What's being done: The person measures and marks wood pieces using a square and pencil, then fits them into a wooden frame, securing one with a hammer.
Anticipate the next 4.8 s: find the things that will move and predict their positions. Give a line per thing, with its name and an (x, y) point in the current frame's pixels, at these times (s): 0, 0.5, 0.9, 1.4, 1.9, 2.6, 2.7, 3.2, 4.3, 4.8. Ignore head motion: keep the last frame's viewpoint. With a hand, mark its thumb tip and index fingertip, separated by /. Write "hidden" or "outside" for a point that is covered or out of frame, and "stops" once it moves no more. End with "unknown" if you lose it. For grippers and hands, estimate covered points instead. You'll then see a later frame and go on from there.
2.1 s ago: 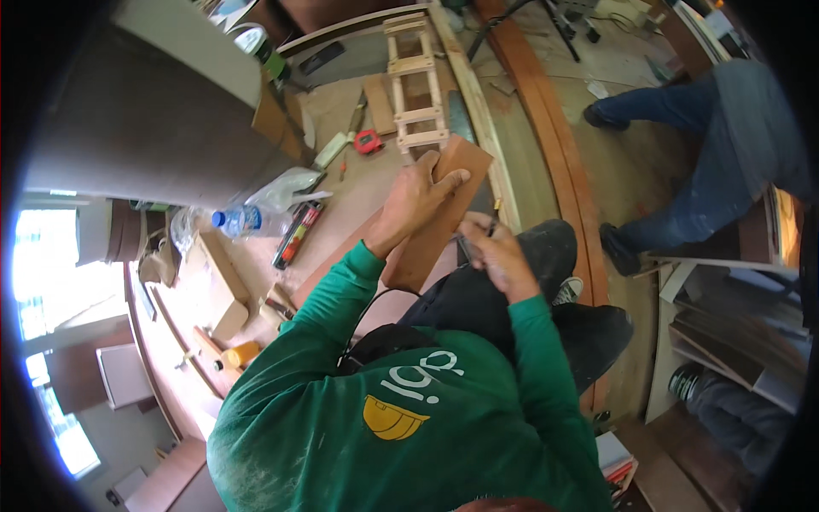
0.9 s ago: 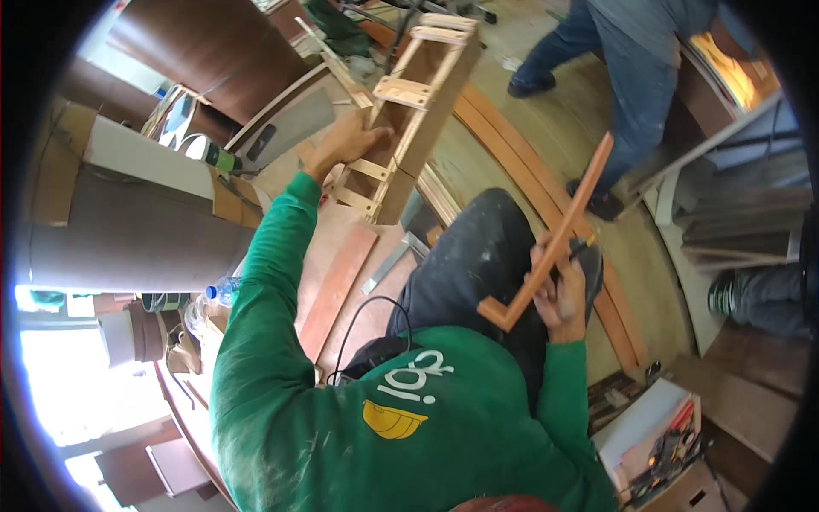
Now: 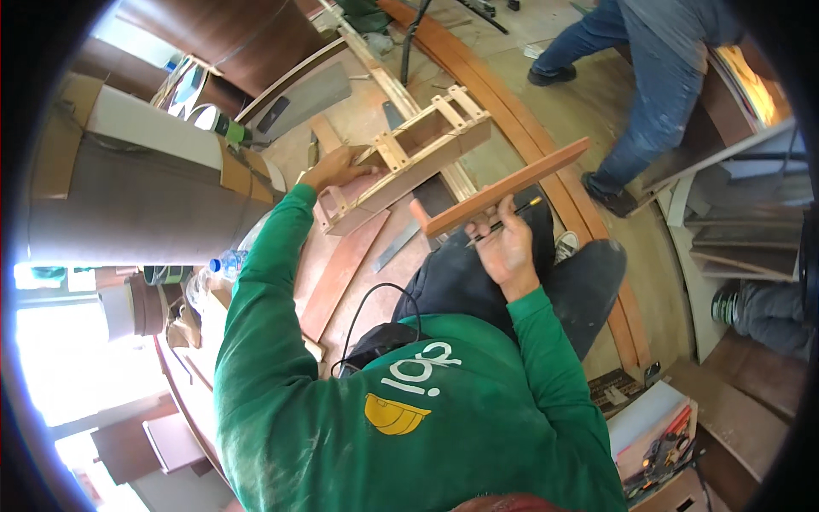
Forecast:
reddish wooden board: (508, 187) (411, 207) (324, 219) (273, 256) (303, 251) (324, 217) (331, 214) (342, 205) (371, 186) (374, 180)
black pencil with yellow end: (504, 221) (419, 247) (451, 229) (515, 198) hidden hidden hidden hidden (482, 122) (478, 124)
small reddish wood block: (420, 212) (325, 242) (265, 263) hidden hidden hidden hidden hidden hidden hidden
left hand: (379, 171)/(380, 148) (404, 220)/(390, 208) (328, 229)/(316, 222) (277, 260)/(271, 254) (301, 256)/(297, 246) (326, 220)/(315, 212) (323, 231)/(308, 222) (326, 230)/(314, 223) (336, 224)/(312, 192) (345, 210)/(325, 198)
right hand: (511, 195)/(492, 193) (406, 231)/(392, 235) (441, 205)/(423, 203) (503, 178)/(491, 171) (457, 124)/(473, 101) (469, 127)/(480, 105) (469, 127)/(479, 106) (470, 122)/(477, 101) stops

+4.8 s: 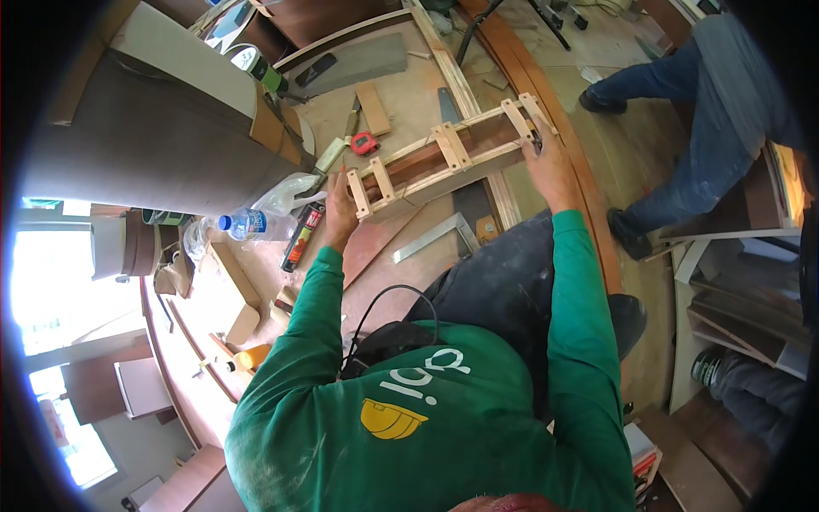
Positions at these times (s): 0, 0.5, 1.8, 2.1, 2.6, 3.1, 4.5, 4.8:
reddish wooden board: (412, 166) (402, 172) (337, 242) (323, 268) (360, 273) (359, 271) (342, 268) (268, 254)
black pencil with yellow end: (536, 141) (536, 141) (427, 257) stops
claw hammer: (349, 346) (349, 346) (349, 346) (349, 346) (349, 346) (349, 346) (557, 178) (509, 198)
left hand: (374, 190)/(356, 173) (367, 202)/(347, 174) (343, 248)/(332, 240) (324, 264)/(314, 259) (361, 273)/(348, 260) (301, 337)/(298, 330) (378, 267)/(332, 228) (236, 249)/(238, 201)
right hand: (525, 139)/(537, 116) (525, 140)/(538, 114) (484, 221)/(488, 218) (487, 231)/(495, 224) (560, 210)/(565, 201) (644, 244)/(648, 241) (516, 230)/(517, 228) (492, 262)/(495, 251)

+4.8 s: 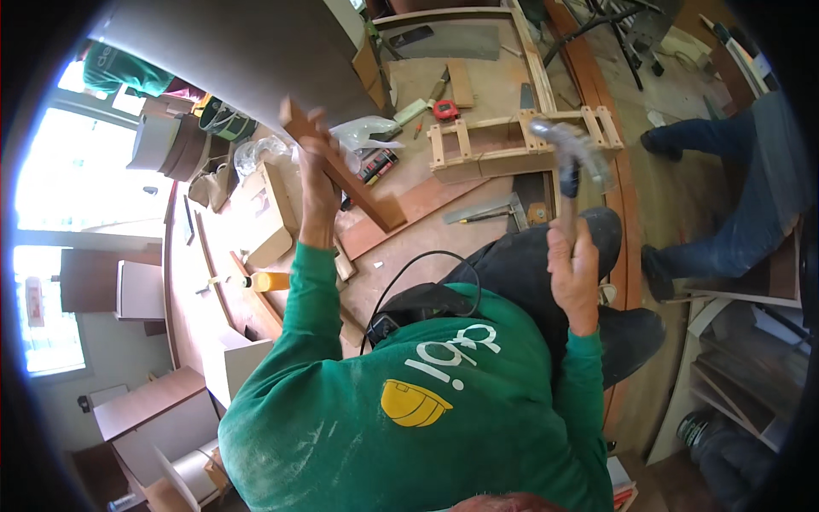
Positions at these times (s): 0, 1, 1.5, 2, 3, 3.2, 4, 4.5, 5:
reddish wooden board: (338, 169) (446, 11) (380, 25) (387, 30) (313, 139) (380, 206) (400, 227) stops
claw hammer: (568, 192) (738, 274) (585, 174) (535, 222) (565, 231) (572, 230) (546, 200) (544, 202) (541, 205)
small reddish wood block: (390, 211) (495, 88) (460, 94) (458, 98) hidden hidden (299, 269) (312, 251) (328, 230)
left hand: (316, 146)/(322, 115) outside (269, 14)/outside (284, 13)/outside (287, 103)/(315, 81) (410, 185)/(382, 173) (371, 270)/(370, 264) (305, 284)/(301, 287) (340, 225)/(337, 225)
right hand: (553, 230)/(555, 225) (743, 247)/(719, 238) (581, 217)/(588, 220) (537, 243)/(548, 237) (572, 252)/(586, 246) (571, 242)/(583, 231) (552, 204)/(566, 195) stops

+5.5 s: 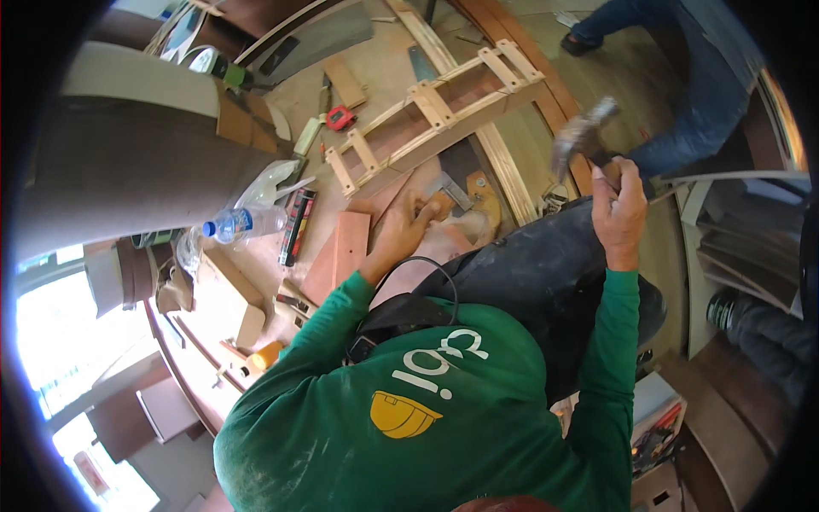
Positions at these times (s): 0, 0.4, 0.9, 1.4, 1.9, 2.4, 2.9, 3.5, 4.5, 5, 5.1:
claw hammer: (600, 156) (584, 165) (565, 160) (548, 156) (534, 155) (534, 150) (537, 146) (625, 201) (579, 223) (599, 222) (595, 215)
small reddish wood block: (439, 205) (494, 154) (497, 159) (480, 160) (479, 161) (478, 160) (476, 160) (507, 144) (534, 152) (558, 153) (567, 154)
left hand: (435, 202)/(431, 202) (504, 162)/(489, 145) (506, 175)/(490, 147) (496, 171)/(469, 156) (492, 171)/(466, 155) (493, 171)/(466, 152) (489, 169)/(464, 151) (505, 162)/(508, 121) (529, 117)/(543, 147) (544, 120)/(561, 147) (555, 123)/(565, 147)
right hand: (596, 172)/(610, 160) (582, 173)/(592, 160) (560, 161)/(572, 166) (544, 159)/(556, 160) (528, 157)/(539, 155) (530, 154)/(543, 153) (531, 154)/(544, 149) (614, 200)/(626, 202) (571, 232)/(588, 228) (579, 227)/(595, 218) (576, 218)/(591, 210)

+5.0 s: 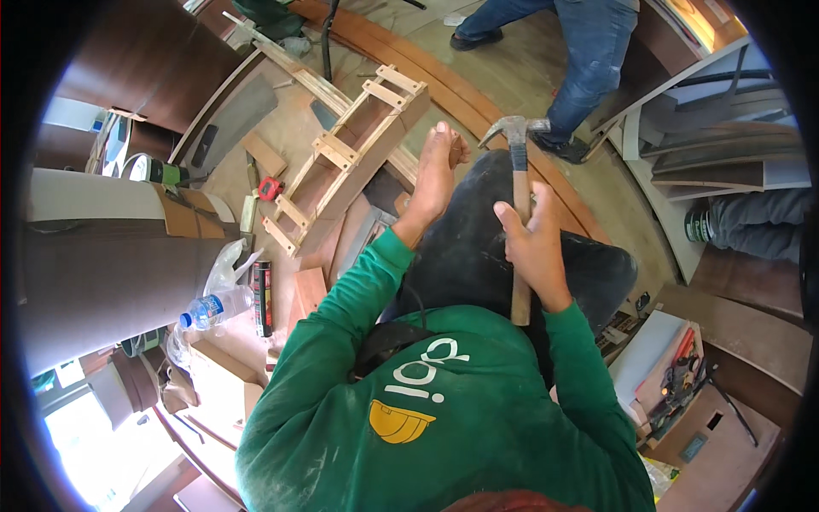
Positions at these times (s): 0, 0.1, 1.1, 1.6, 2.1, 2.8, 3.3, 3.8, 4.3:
claw hammer: (521, 195) (514, 190) (502, 211) (489, 249) (500, 203) (480, 231) (466, 238) (501, 207) (474, 168)
small reddish wood block: (457, 148) (464, 146) (447, 155) (439, 159) (447, 139) (444, 170) (435, 184) (411, 183) (417, 184)
left hand: (435, 125)/(463, 142) (444, 123)/(466, 141) (443, 126)/(461, 148) (413, 121)/(453, 155) (438, 136)/(455, 141) (436, 149)/(449, 168) (417, 154)/(439, 168) (426, 184)/(412, 177) (427, 195)/(409, 173)
right hand: (502, 207)/(517, 193) (496, 200)/(511, 187) (488, 223)/(497, 207) (483, 264)/(491, 247) (487, 204)/(488, 206) (472, 247)/(473, 245) (465, 256)/(462, 249) (493, 216)/(484, 206) (477, 179)/(481, 163)

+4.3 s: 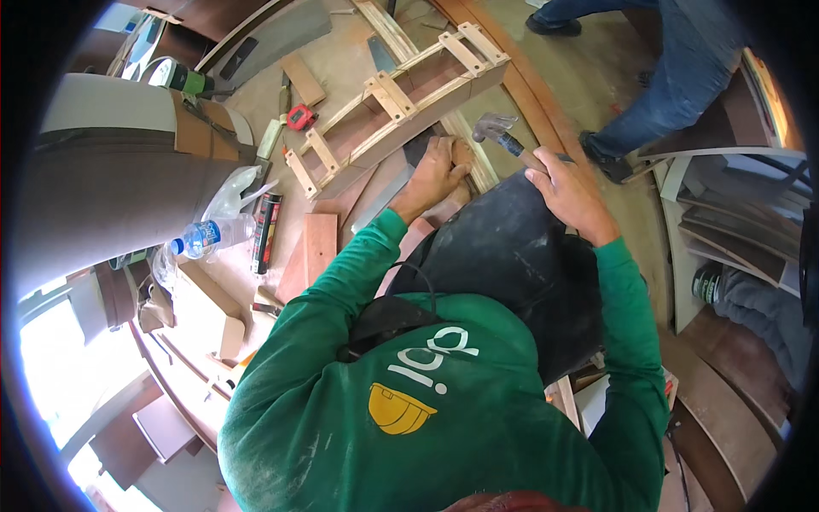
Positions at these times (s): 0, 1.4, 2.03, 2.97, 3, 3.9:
claw hammer: (531, 160) (504, 142) (505, 140) (525, 167) (522, 165) (500, 203)
small reddish wood block: (461, 154) (444, 154) (445, 151) (439, 143) (438, 142) hidden
left hand: (468, 168)/(456, 139) (456, 167)/(435, 142) (456, 166)/(437, 139) (421, 108)/(441, 125) (422, 107)/(442, 124) (454, 135)/(461, 138)
right hand: (532, 173)/(538, 157) (504, 149)/(508, 137) (505, 146)/(507, 136) (527, 180)/(542, 169) (521, 180)/(537, 169) (494, 215)/(510, 211)

